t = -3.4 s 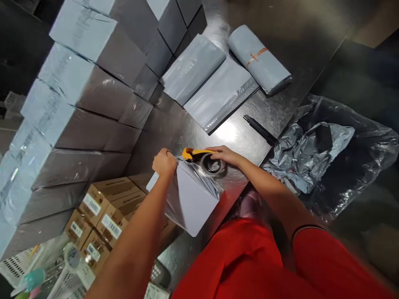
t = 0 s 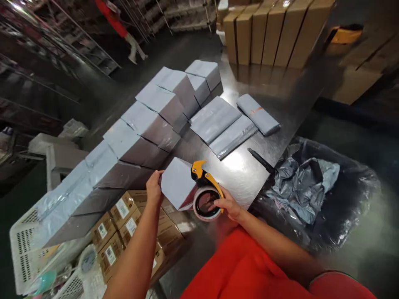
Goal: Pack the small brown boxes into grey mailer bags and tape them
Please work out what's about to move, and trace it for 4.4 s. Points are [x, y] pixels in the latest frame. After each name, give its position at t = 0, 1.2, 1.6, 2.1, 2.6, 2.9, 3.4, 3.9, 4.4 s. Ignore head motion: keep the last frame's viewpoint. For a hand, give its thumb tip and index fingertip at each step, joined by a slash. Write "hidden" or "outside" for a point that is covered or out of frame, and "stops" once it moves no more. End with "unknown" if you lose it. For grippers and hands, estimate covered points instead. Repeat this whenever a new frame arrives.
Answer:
yellow and black tape dispenser: [206, 193] [206, 161] [226, 193] [219, 178] [217, 192] [219, 189] [245, 219] [235, 225] [238, 226]
box wrapped in grey mailer: [180, 183] [188, 182] [187, 183] [185, 184] [184, 192] [181, 191] [185, 190] [185, 190] [192, 198]
left hand: [159, 172]/[166, 173] [195, 190]/[182, 162] [198, 178]/[176, 162] [201, 194]/[204, 180] [186, 164]/[176, 166] [196, 211]/[201, 187] [201, 191]/[199, 176] [193, 239]/[194, 241] [213, 220]/[226, 209]
right hand: [213, 204]/[206, 189] [213, 161]/[203, 157] [238, 199]/[227, 184] [228, 177]/[216, 170] [226, 197]/[218, 184] [225, 187]/[215, 180] [254, 223]/[242, 204] [243, 231]/[235, 212] [245, 232]/[238, 211]

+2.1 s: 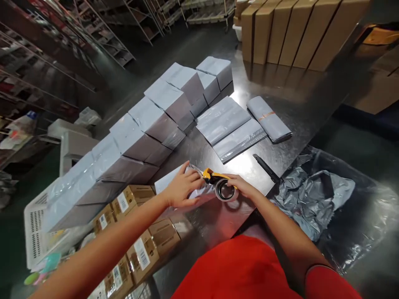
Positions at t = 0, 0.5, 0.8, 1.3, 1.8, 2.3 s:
yellow and black tape dispenser: [220, 184] [216, 199] [219, 196] [244, 232] [232, 236] [236, 238]
box wrapped in grey mailer: [184, 188] [183, 195] [179, 194] [183, 194] [184, 194] [189, 205]
left hand: [199, 201]/[203, 186] [186, 168]/[177, 168] [192, 220]/[200, 194] [200, 198]/[199, 181] [187, 246]/[188, 247] [209, 231]/[223, 221]
right hand: [229, 185]/[217, 176] [225, 206]/[219, 191] [225, 196]/[215, 185] [253, 238]/[242, 214] [240, 245]/[233, 222] [242, 245]/[236, 222]

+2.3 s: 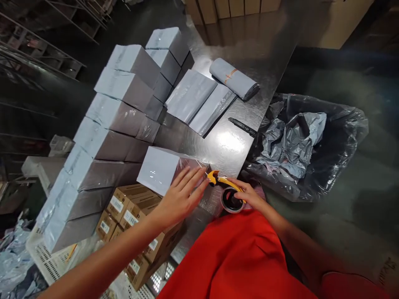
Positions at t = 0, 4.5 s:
yellow and black tape dispenser: [228, 192] [214, 158]
box wrapped in grey mailer: [170, 173] outside
small brown cardboard box: [161, 237] [151, 228]
left hand: [197, 190]/[208, 177] [161, 223]/[153, 212]
right hand: [234, 195]/[226, 179] [198, 197]/[195, 191]

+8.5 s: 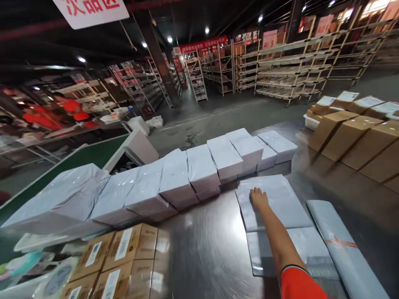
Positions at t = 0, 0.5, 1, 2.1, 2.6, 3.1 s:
grey mailer bag: [273, 202] [266, 200] [283, 280] outside outside [155, 234]
right hand: [254, 195]/[250, 192] [264, 197]/[261, 200] outside [197, 277]/[197, 277] [200, 237]/[205, 243] [197, 268]/[193, 268]

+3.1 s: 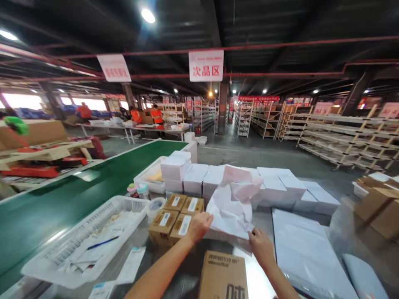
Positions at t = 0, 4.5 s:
grey mailer bag: [233, 202] [228, 297]
left hand: [211, 218]/[212, 218] [197, 259]/[199, 260]
right hand: [253, 233]/[249, 234] [251, 273]/[249, 268]

